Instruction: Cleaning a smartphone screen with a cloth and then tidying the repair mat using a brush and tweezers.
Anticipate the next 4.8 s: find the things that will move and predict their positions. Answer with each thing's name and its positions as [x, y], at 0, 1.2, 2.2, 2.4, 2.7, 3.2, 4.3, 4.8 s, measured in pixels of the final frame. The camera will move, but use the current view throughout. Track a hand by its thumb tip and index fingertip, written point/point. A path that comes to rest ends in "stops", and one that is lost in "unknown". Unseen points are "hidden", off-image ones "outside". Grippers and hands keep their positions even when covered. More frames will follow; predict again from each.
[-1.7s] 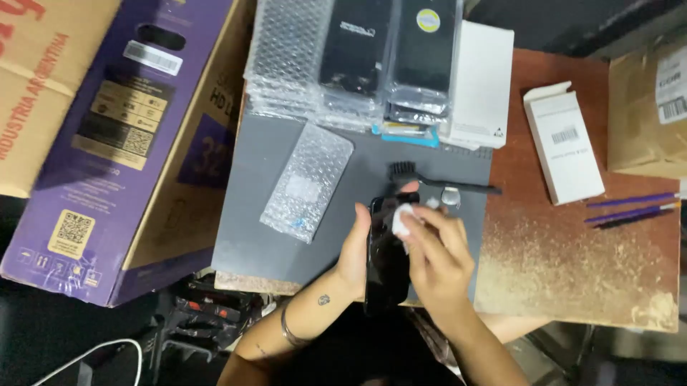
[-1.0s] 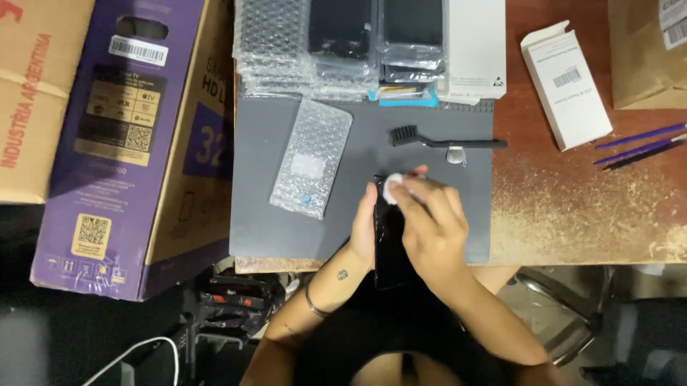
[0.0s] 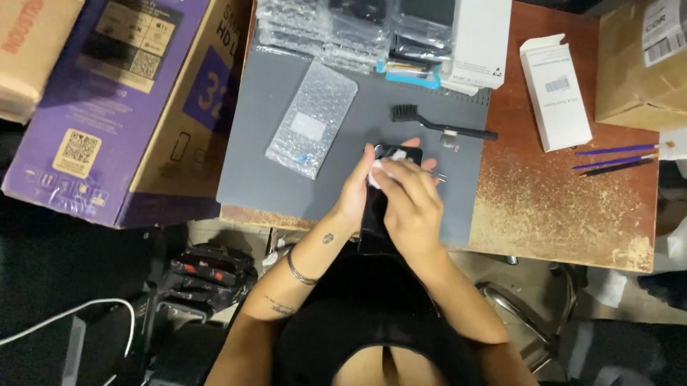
black smartphone screen: [389, 199] [390, 221] [390, 234] [391, 235] [391, 240] [392, 240] [390, 239] [383, 216]
small white cleaning cloth: [383, 169] [380, 202] [398, 198] [382, 204] [383, 206] [394, 199] [385, 194] [387, 222]
left hand: [371, 147]/[420, 142] [389, 162]/[416, 169] [386, 170]/[405, 182] [381, 170]/[416, 185] [384, 173]/[414, 183] [396, 175]/[411, 180] [392, 174]/[407, 178] [357, 170]/[395, 158]
right hand: [389, 174]/[372, 171] [386, 207]/[372, 205] [408, 204]/[392, 199] [390, 217]/[371, 213] [391, 218]/[368, 216] [406, 206]/[385, 202] [392, 204]/[373, 202] [397, 230]/[378, 227]

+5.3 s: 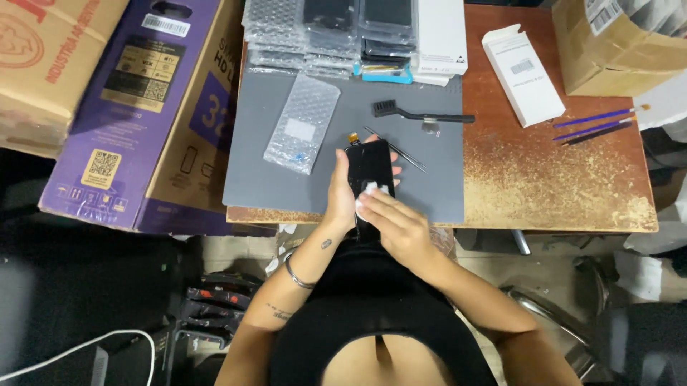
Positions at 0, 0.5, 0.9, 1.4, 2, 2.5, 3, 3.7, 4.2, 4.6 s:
black smartphone screen: [372, 191] [368, 186] [365, 162] [379, 124] [362, 121] [369, 124] [361, 121] [361, 121] [358, 122] [357, 115]
small white cleaning cloth: [368, 199] [365, 179] [361, 174] [382, 128] [358, 147] [369, 120] [363, 144] [364, 137] [355, 125] [362, 152]
left hand: [338, 150]/[374, 136] [324, 151]/[370, 138] [313, 137]/[351, 108] [333, 86]/[376, 65] [312, 83]/[357, 66] [324, 88]/[365, 67] [309, 89]/[352, 65] [309, 92]/[356, 70] [307, 90]/[345, 66] [304, 90]/[340, 62]
right hand: [372, 210]/[357, 211] [373, 188]/[359, 189] [366, 187]/[350, 185] [383, 138]/[373, 135] [359, 159]/[347, 153] [373, 130]/[361, 124] [365, 155]/[352, 151] [370, 147]/[358, 143] [359, 136]/[349, 130] [366, 159]/[352, 155]

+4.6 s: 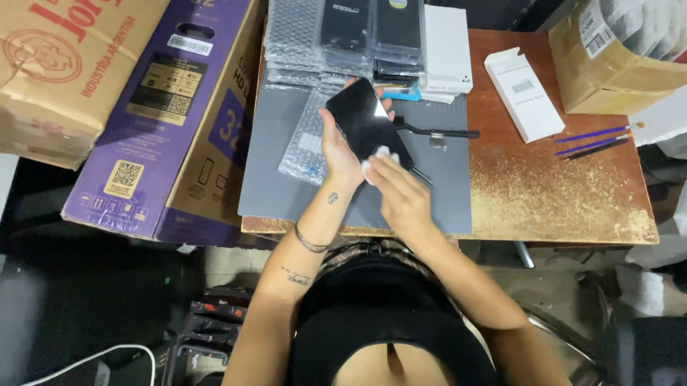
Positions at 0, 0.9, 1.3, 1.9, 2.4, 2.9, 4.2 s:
small white cleaning cloth: [376, 164] [391, 154] [378, 167] [384, 161] [399, 160] [379, 161] [393, 152]
left hand: [321, 107]/[355, 81] [314, 110]/[344, 84] [310, 109]/[340, 83] [314, 111]/[345, 84] [317, 109]/[348, 84] [317, 110]/[349, 86] [323, 110]/[355, 89]
right hand: [379, 171]/[366, 167] [397, 165]/[384, 162] [381, 180]/[366, 177] [388, 172]/[374, 169] [405, 169]/[392, 165] [381, 173]/[368, 170] [398, 161]/[386, 155]

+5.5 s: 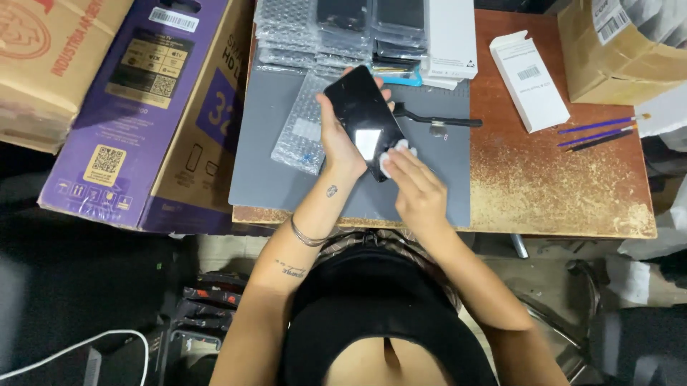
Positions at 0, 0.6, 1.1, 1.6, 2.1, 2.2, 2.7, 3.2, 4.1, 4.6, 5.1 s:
black smartphone screen: [366, 123] [369, 123] [384, 135] [392, 141] [393, 144] [392, 143] [389, 138] [390, 141] [392, 142] [388, 138] [393, 140]
small white cleaning cloth: [393, 159] [384, 162] [401, 162] [398, 133] [403, 103] [400, 96] [402, 160] [401, 104] [400, 98] [408, 181] [404, 94]
left hand: [320, 91]/[349, 70] [318, 96]/[354, 71] [340, 92]/[390, 84] [355, 95]/[399, 87] [362, 95]/[399, 99] [361, 95]/[398, 100] [352, 94]/[391, 83] [356, 95]/[394, 87] [359, 94]/[397, 99] [353, 93]/[393, 85] [362, 93]/[399, 96]
right hand: [400, 169]/[385, 164] [389, 173]/[374, 166] [406, 171]/[390, 168] [408, 148]/[389, 138] [421, 115]/[392, 104] [411, 103]/[391, 96] [410, 170]/[392, 164] [414, 116]/[392, 106] [413, 107]/[393, 98] [418, 192]/[398, 187] [413, 103]/[396, 97]

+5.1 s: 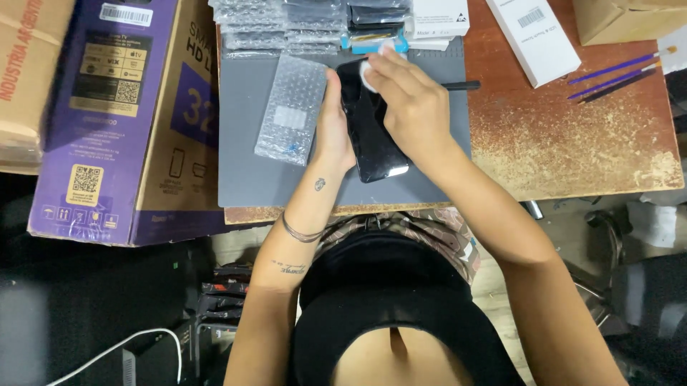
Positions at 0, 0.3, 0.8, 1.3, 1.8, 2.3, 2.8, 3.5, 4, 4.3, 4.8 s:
small white cleaning cloth: [376, 66] [379, 95] [387, 131] [378, 62] [389, 155] [369, 60] [389, 159] [368, 66] [370, 167] [354, 107] [358, 139]
left hand: [329, 70]/[373, 67] [325, 71]/[368, 60] [321, 73]/[366, 55] [330, 71]/[376, 68] [318, 73]/[362, 52] [326, 72]/[369, 64] [315, 72]/[358, 53] [325, 71]/[365, 64] [315, 73]/[354, 51] [327, 72]/[372, 54] [321, 72]/[362, 51]
right hand: [387, 75]/[367, 71] [388, 109]/[370, 101] [399, 143]/[378, 139] [394, 73]/[368, 64] [408, 166]/[381, 163] [381, 69]/[360, 63] [402, 169]/[380, 166] [385, 75]/[359, 67] [378, 179]/[358, 177] [365, 118]/[344, 111] [362, 153]/[347, 147]

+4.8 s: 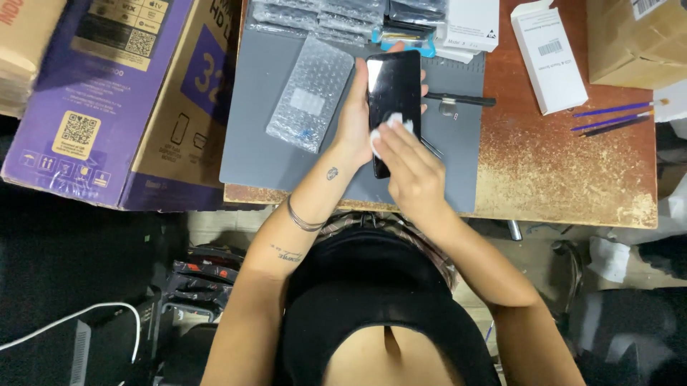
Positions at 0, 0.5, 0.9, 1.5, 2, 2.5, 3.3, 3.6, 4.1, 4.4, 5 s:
black smartphone screen: [395, 114] [399, 116] [397, 116] [397, 112] [410, 121] [399, 113] [397, 114] [403, 117] [402, 117] [398, 111] [381, 91]
small white cleaning cloth: [386, 134] [391, 106] [389, 90] [391, 139] [402, 87] [399, 146] [394, 165] [397, 127] [398, 102] [401, 172] [385, 249]
left hand: [360, 60]/[403, 47] [364, 62]/[406, 48] [364, 63]/[408, 50] [359, 60]/[402, 47] [381, 56]/[428, 65] [365, 60]/[407, 47] [363, 60]/[405, 48] [369, 63]/[426, 73] [365, 61]/[411, 51] [362, 60]/[404, 45] [323, 69]/[364, 27]
right hand: [387, 148]/[374, 140] [397, 122]/[380, 109] [395, 104]/[377, 91] [398, 153]/[380, 144] [404, 98]/[389, 88] [409, 160]/[389, 151] [400, 178]/[383, 170] [401, 142]/[386, 131] [405, 122]/[386, 104] [400, 184]/[390, 178] [392, 257]/[383, 256]

